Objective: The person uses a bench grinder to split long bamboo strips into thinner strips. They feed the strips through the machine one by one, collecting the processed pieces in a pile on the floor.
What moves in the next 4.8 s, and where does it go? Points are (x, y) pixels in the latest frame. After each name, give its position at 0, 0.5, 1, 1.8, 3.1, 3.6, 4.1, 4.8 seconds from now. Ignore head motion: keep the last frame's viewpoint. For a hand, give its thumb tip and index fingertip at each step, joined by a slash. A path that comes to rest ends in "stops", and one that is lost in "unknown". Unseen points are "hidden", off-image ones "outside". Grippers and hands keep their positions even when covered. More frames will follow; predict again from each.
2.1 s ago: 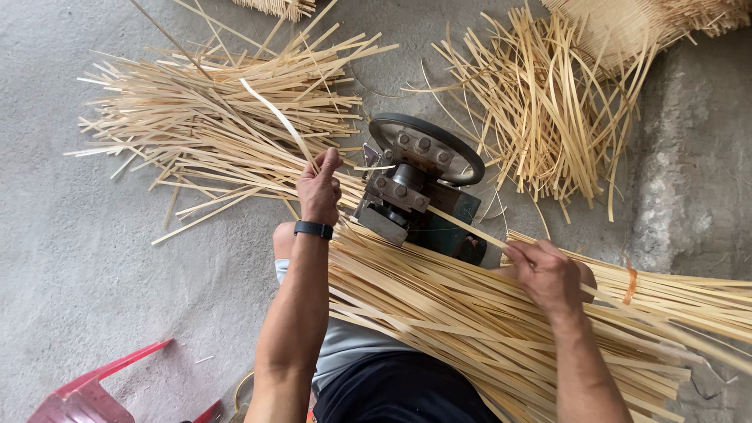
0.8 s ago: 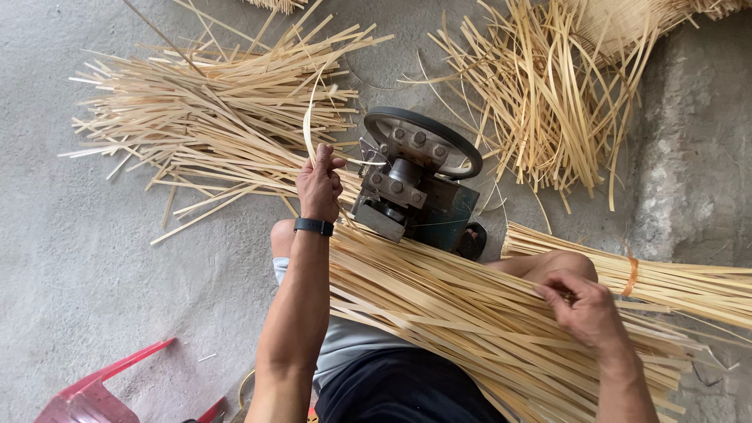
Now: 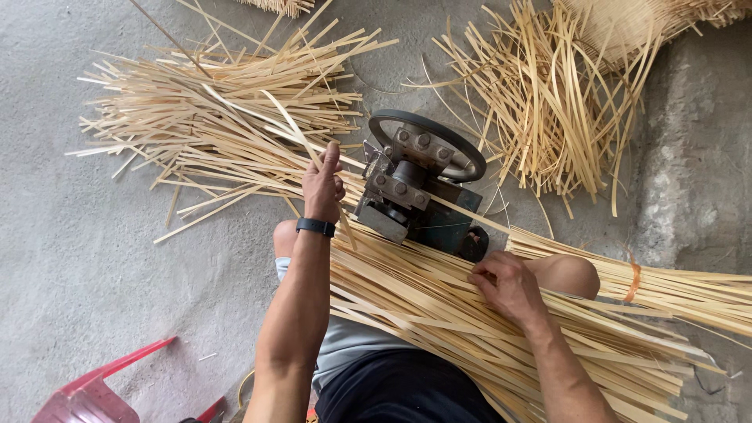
bunch of thin curling bamboo strips: (296, 132) (299, 131) (311, 127) (280, 125) (310, 127) (300, 114) (280, 120) (315, 120)
left hand: (326, 146)/(336, 151) (321, 148)/(336, 149) (336, 142)/(349, 149) (304, 142)/(321, 141) (339, 144)/(347, 153) (320, 140)/(333, 142) (304, 142)/(318, 146) (340, 137)/(344, 140)
right hand: (469, 277)/(475, 269) (541, 262)/(545, 256) (491, 244)/(500, 232) (499, 282)/(501, 278) (513, 250)/(519, 243) (502, 275)/(504, 271) (562, 266)/(573, 265) (484, 273)/(491, 265)

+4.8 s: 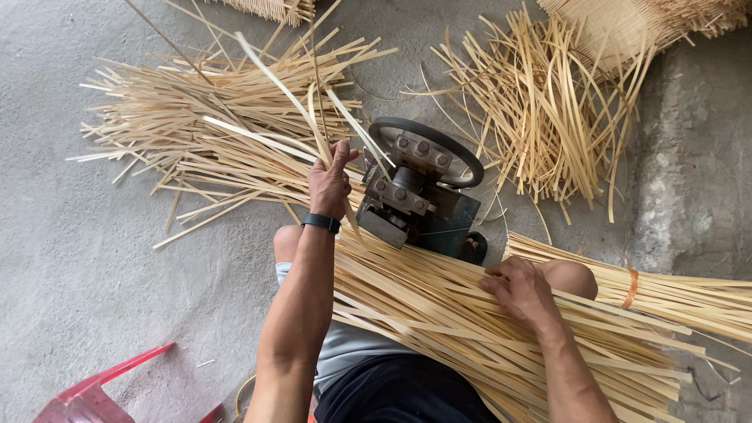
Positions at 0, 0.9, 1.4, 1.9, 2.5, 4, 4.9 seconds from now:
bunch of thin curling bamboo strips: (315, 127) (292, 128) (306, 121) (261, 130) (284, 132) (286, 136) (289, 130)
left hand: (340, 144)/(344, 146) (334, 151)/(340, 155) (331, 144)/(343, 145) (287, 145)/(305, 141) (318, 147)/(324, 154) (323, 153)/(329, 158) (320, 150)/(334, 154)
right hand: (482, 279)/(490, 271) (491, 246)/(494, 234) (494, 271)/(496, 267) (534, 287)/(529, 281) (541, 270)/(542, 268) (576, 285)/(578, 279) (507, 281)/(507, 278)

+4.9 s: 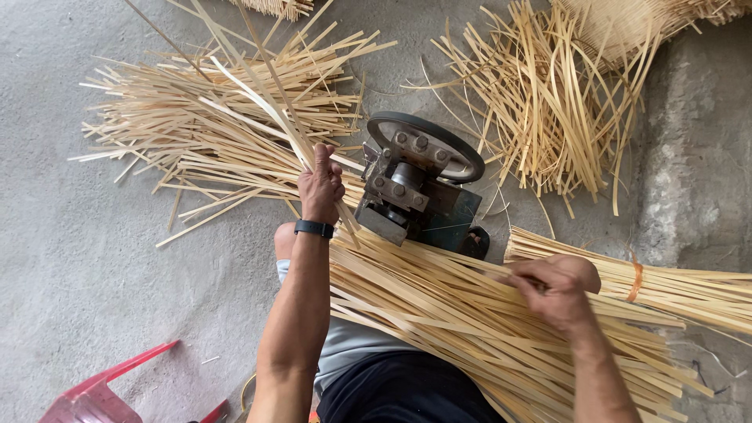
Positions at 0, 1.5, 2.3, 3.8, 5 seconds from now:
right hand: (510, 276)/(509, 273) (541, 255)/(541, 252) (485, 293)/(488, 291) (474, 300)/(480, 296) (469, 270)/(473, 265)

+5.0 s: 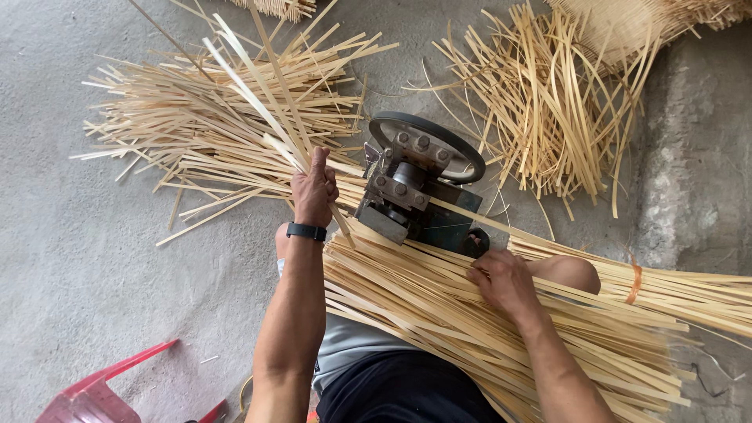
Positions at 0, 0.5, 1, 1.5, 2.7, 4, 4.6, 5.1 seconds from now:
large loose bundle of bamboo strips: (488, 328) (488, 328) (488, 328) (488, 328) (488, 328) (488, 328) (490, 341) (500, 348)
bunch of thin curling bamboo strips: (284, 127) (287, 127) (289, 126) (286, 126) (259, 97) (649, 65) hidden hidden
left hand: (317, 151)/(330, 153) (323, 151)/(334, 156) (328, 151)/(334, 156) (325, 150)/(333, 159) (291, 136)/(299, 122) (414, 328)/(409, 338) (429, 303)/(435, 295) (416, 317)/(421, 308)
right hand: (469, 271)/(473, 266) (580, 277)/(588, 276) (483, 261)/(487, 251) (527, 279)/(528, 278) (670, 86)/(697, 73) (611, 130)/(615, 132) (469, 334)/(466, 292) (475, 296)/(476, 272)

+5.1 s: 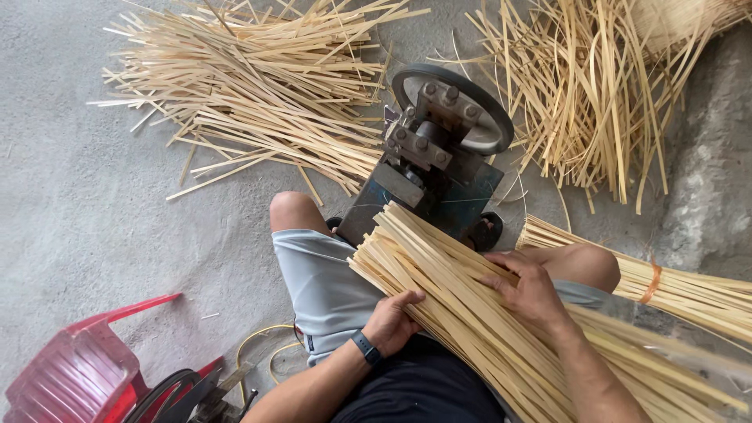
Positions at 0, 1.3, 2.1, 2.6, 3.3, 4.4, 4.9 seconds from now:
large loose bundle of bamboo strips: (505, 329) (520, 335) (514, 325) stops
small bunch of straight bamboo strips: hidden hidden hidden hidden hidden (252, 75) (275, 61)
long flat bamboo strip: hidden hidden (574, 253) (392, 148) hidden hidden hidden
left hand: (420, 295)/(425, 287) (424, 323)/(428, 274) (366, 196)/(353, 201) (343, 121)/(337, 117) (337, 116)/(342, 111) (311, 107)/(322, 97) (316, 105)/(333, 102)
right hand: (482, 279)/(486, 255) (503, 268)/(506, 262) (536, 235)/(540, 230) (510, 251)/(524, 234) (570, 254)/(574, 257) (579, 276)/(583, 267) (571, 255)/(581, 246)

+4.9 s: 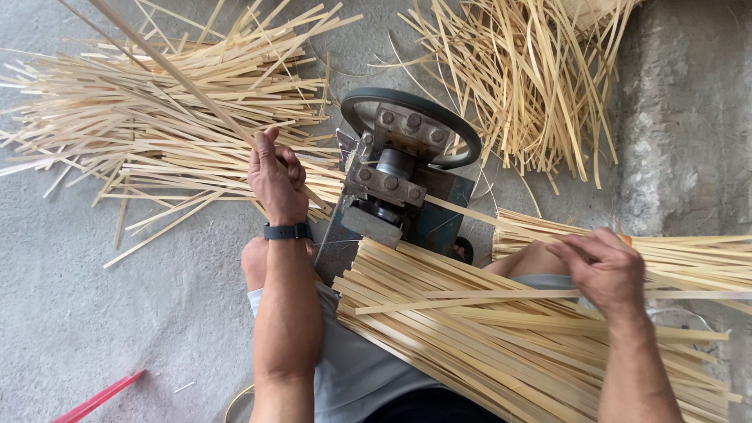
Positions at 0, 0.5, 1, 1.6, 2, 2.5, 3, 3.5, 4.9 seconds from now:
small bunch of straight bamboo strips: (200, 96) (220, 95) (226, 93) (235, 95) (253, 90) (180, 121) (231, 96) (244, 98) (245, 92)
long pale bamboo strip: hidden (582, 287) (582, 287) (582, 287) (583, 291) (590, 253) (435, 199) hidden hidden
left hand: (258, 137)/(276, 130) (263, 134)/(284, 130) (269, 134)/(290, 131) (276, 135)/(293, 128) (295, 135)/(308, 128) (246, 142)/(261, 134) (276, 134)/(291, 128) (278, 133)/(301, 129) (287, 133)/(305, 129)
right hand: (549, 246)/(557, 235) (492, 308)/(499, 292) (556, 253)/(566, 246) (494, 241)/(503, 229) (506, 300)/(511, 289) (586, 260)/(584, 250) (484, 265)/(488, 257) (505, 281)/(506, 280) (504, 268)/(506, 262)

